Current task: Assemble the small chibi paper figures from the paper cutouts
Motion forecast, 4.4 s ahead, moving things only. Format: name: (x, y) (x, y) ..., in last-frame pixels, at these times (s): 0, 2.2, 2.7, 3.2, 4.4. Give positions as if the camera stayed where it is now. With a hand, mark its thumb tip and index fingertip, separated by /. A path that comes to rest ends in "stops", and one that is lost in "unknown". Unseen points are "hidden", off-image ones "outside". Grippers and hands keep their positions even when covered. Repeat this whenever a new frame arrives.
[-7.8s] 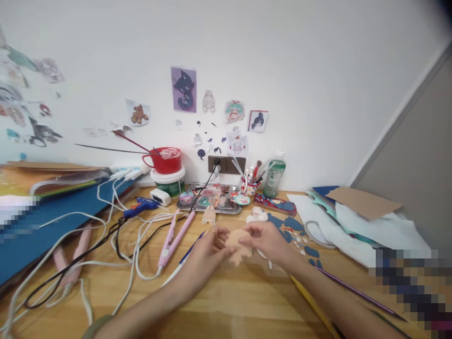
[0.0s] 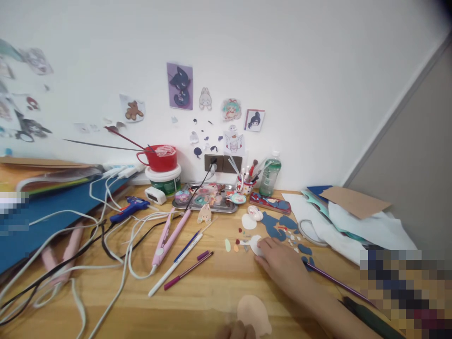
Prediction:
peach chibi body paper cutout: hidden (255, 308) (255, 308) (255, 308) outside
white round head paper cutout: (249, 221) (246, 220) (252, 207) (255, 228) (254, 313)
right hand: (261, 254)/(259, 251) (248, 228)/(248, 220) (251, 219)/(250, 211) (256, 228)/(254, 224) (266, 336)/(256, 297)

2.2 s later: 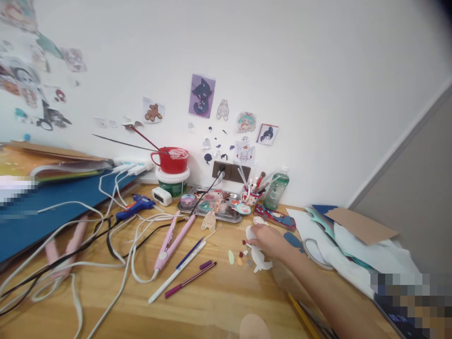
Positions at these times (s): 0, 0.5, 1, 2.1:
peach chibi body paper cutout: (254, 330) (254, 330) (254, 330) outside
white round head paper cutout: (251, 233) (258, 220) (265, 242) (260, 335)
right hand: (252, 241)/(252, 233) (256, 232)/(256, 223) (267, 243)/(263, 238) outside/(262, 318)

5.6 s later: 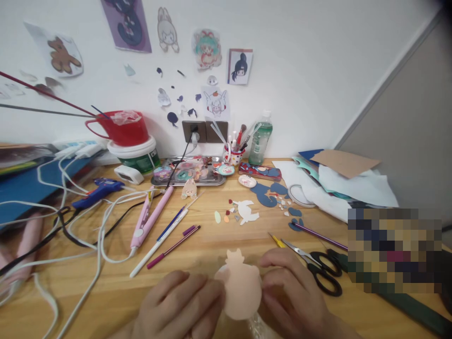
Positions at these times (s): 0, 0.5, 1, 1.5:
peach chibi body paper cutout: (242, 286) (237, 295) stops
white round head paper cutout: (222, 276) (238, 269) stops
left hand: (203, 297)/(226, 299) (233, 278)/(230, 264) (237, 289)/(233, 265) (238, 289)/(234, 266)
right hand: (267, 286)/(265, 291) (250, 269)/(254, 268) (247, 270)/(248, 265) (247, 271)/(248, 265)

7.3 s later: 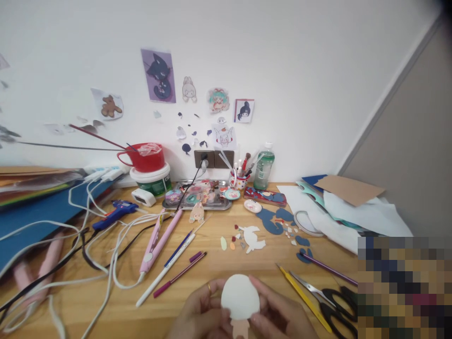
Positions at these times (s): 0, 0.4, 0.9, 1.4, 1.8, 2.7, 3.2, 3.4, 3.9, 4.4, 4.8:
left hand: (235, 316)/(237, 292) (226, 333)/(243, 288) (233, 303)/(243, 295) (230, 301)/(240, 294) (238, 331)/(243, 288) (242, 324)/(244, 291) (241, 324)/(241, 298) (240, 318)/(241, 297) (239, 312)/(239, 300) (241, 312)/(238, 300) (239, 316)/(236, 302)

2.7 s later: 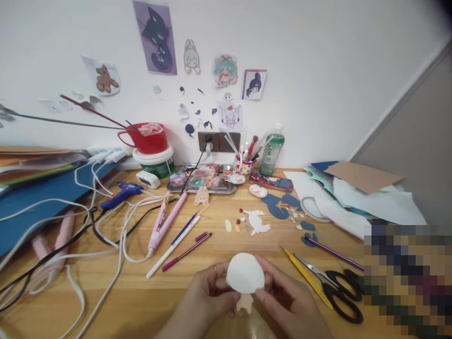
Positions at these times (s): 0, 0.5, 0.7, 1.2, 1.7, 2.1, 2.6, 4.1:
peach chibi body paper cutout: (245, 299) (247, 300) (244, 298) (244, 298) (244, 298) (244, 299) (244, 302) (251, 317)
left hand: (248, 299)/(250, 269) (247, 299)/(247, 275) (246, 293)/(246, 275) (245, 288)/(245, 277) (247, 289)/(244, 277) (246, 292)/(241, 279) (239, 277)/(232, 286) (218, 311)/(213, 319)
right hand: (259, 289)/(252, 257) (257, 285)/(250, 257) (258, 287)/(251, 257) (260, 288)/(252, 257) (260, 287)/(252, 257) (260, 287)/(250, 258) (259, 291)/(254, 258) (289, 322)/(270, 315)

